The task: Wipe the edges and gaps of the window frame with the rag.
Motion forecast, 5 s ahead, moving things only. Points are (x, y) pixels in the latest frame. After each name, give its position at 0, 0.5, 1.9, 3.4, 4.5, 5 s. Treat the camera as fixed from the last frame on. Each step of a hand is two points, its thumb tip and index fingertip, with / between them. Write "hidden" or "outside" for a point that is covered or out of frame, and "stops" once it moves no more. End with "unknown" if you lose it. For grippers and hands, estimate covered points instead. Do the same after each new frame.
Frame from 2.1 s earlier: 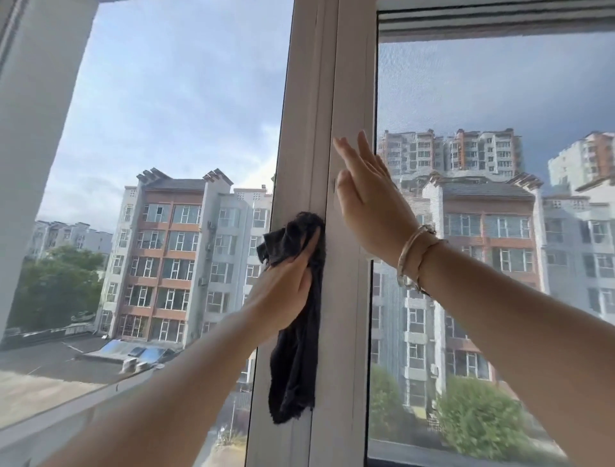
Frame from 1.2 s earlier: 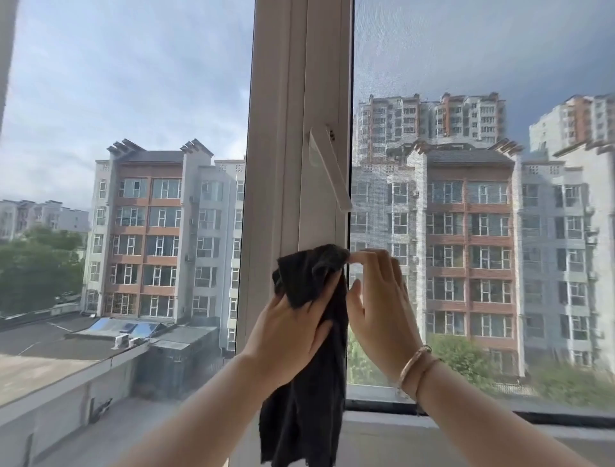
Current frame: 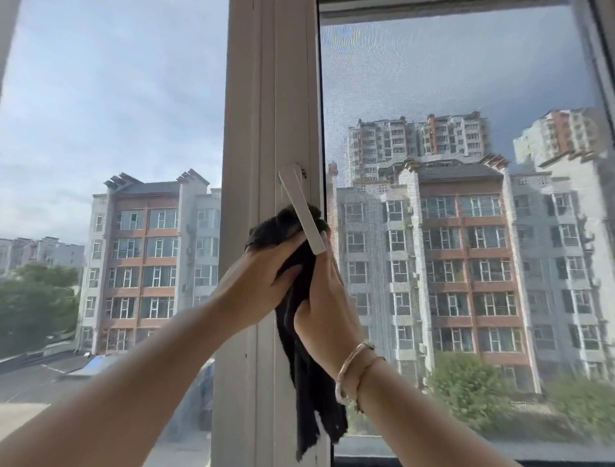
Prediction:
black cleaning rag: (298, 299) (297, 304) (304, 432) (296, 433) outside outside
left hand: (300, 266)/(317, 223) (294, 275)/(312, 228) (295, 374)/(284, 373) (277, 377)/(272, 393) outside outside
right hand: (314, 298)/(322, 226) (315, 298)/(318, 230) (319, 450)/(298, 395) (304, 439)/(292, 394) outside outside

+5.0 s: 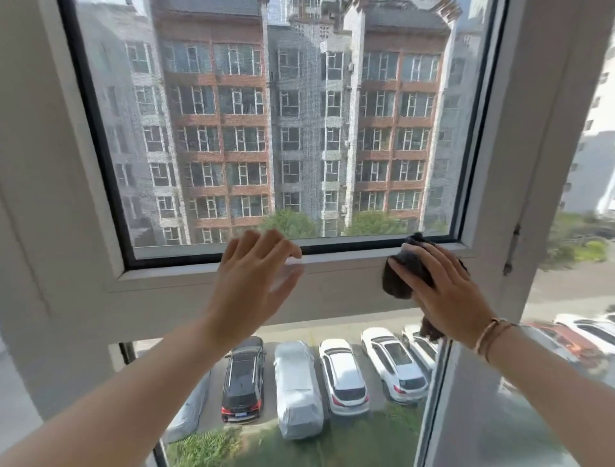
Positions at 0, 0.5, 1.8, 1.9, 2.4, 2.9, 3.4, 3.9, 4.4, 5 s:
black cleaning rag: (413, 274) (332, 279) (486, 261) (486, 253) (483, 208) (516, 31) (528, 48) outside outside outside
left hand: (298, 267)/(291, 260) (298, 261)/(284, 268) (433, 247)/(424, 254) (432, 246)/(426, 254) (434, 235)/(428, 241) (452, 67)/(464, 35) outside outside outside outside
right hand: (415, 276)/(390, 249) (339, 277)/(310, 264) (475, 265)/(503, 227) (474, 257)/(505, 219) (473, 210)/(499, 167) (513, 12)/outside (513, 35)/outside outside outside outside

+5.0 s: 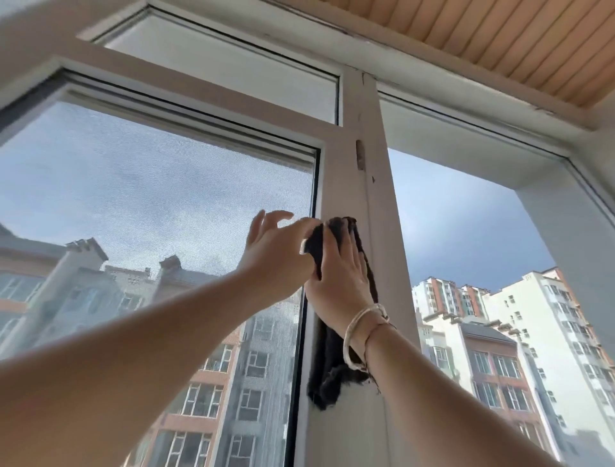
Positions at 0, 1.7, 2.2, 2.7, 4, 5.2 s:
black cleaning rag: (336, 313) (322, 162) (339, 166) (220, 130) (121, 102) outside
left hand: (301, 257)/(322, 210) (209, 96)/(218, 80) unknown
right hand: (309, 260)/(326, 215) (306, 124)/(314, 115) (322, 127)/(326, 119) (227, 99)/(231, 92) (91, 49)/(112, 57) outside

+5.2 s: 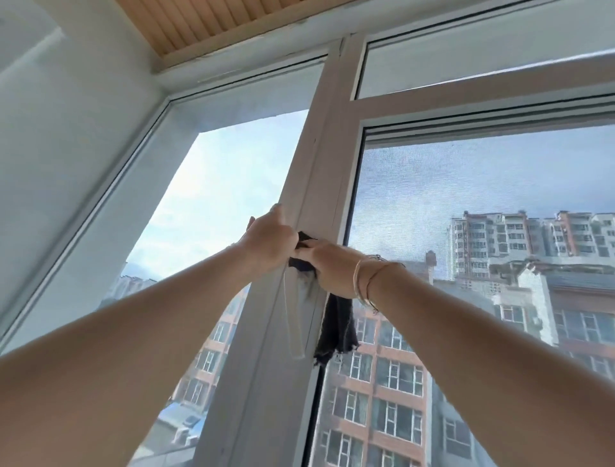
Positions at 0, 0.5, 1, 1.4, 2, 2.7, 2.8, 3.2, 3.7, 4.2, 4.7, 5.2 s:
black cleaning rag: (332, 299) outside outside outside outside outside outside outside outside outside outside outside
left hand: (276, 242)/(279, 235) (508, 238)/(492, 202) outside outside outside outside outside outside outside outside outside outside
right hand: (323, 265)/(288, 247) outside/(582, 204) outside outside outside outside outside outside outside outside outside outside

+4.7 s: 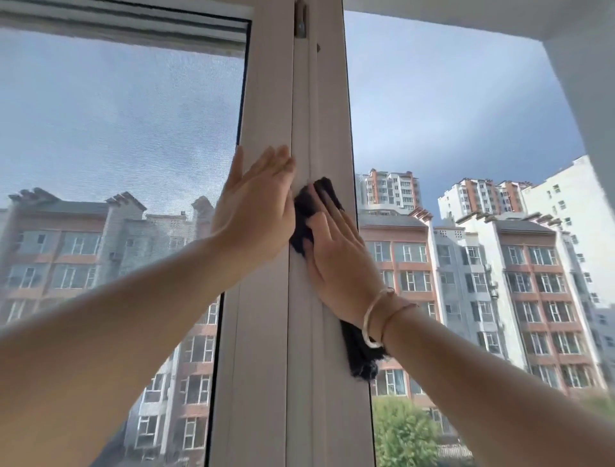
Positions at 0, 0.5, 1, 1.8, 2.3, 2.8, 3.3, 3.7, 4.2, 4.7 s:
black cleaning rag: (334, 270) (323, 259) (324, 400) outside (329, 456) outside outside outside outside outside
left hand: (284, 182)/(292, 145) (274, 237)/(276, 191) (235, 304)/(270, 263) (194, 364)/(229, 327) (229, 424)/(251, 396) outside/(269, 458) outside outside outside outside
right hand: (309, 236)/(304, 217) (310, 226)/(307, 208) (302, 396)/(298, 390) outside (319, 430)/(305, 384) outside/(315, 443) outside outside outside outside

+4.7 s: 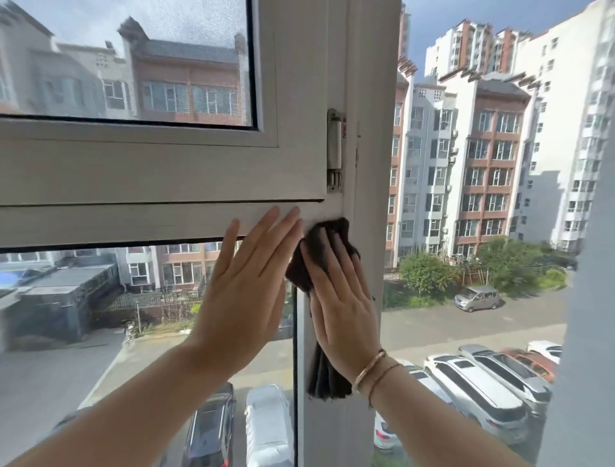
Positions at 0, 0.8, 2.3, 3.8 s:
black cleaning rag: (324, 294) (332, 384) (353, 394) outside
left hand: (275, 266)/(294, 218) (302, 335)/(318, 290) (292, 396)/(340, 350) outside
right hand: (314, 286)/(308, 248) (323, 359)/(321, 323) (341, 366)/(348, 331) outside

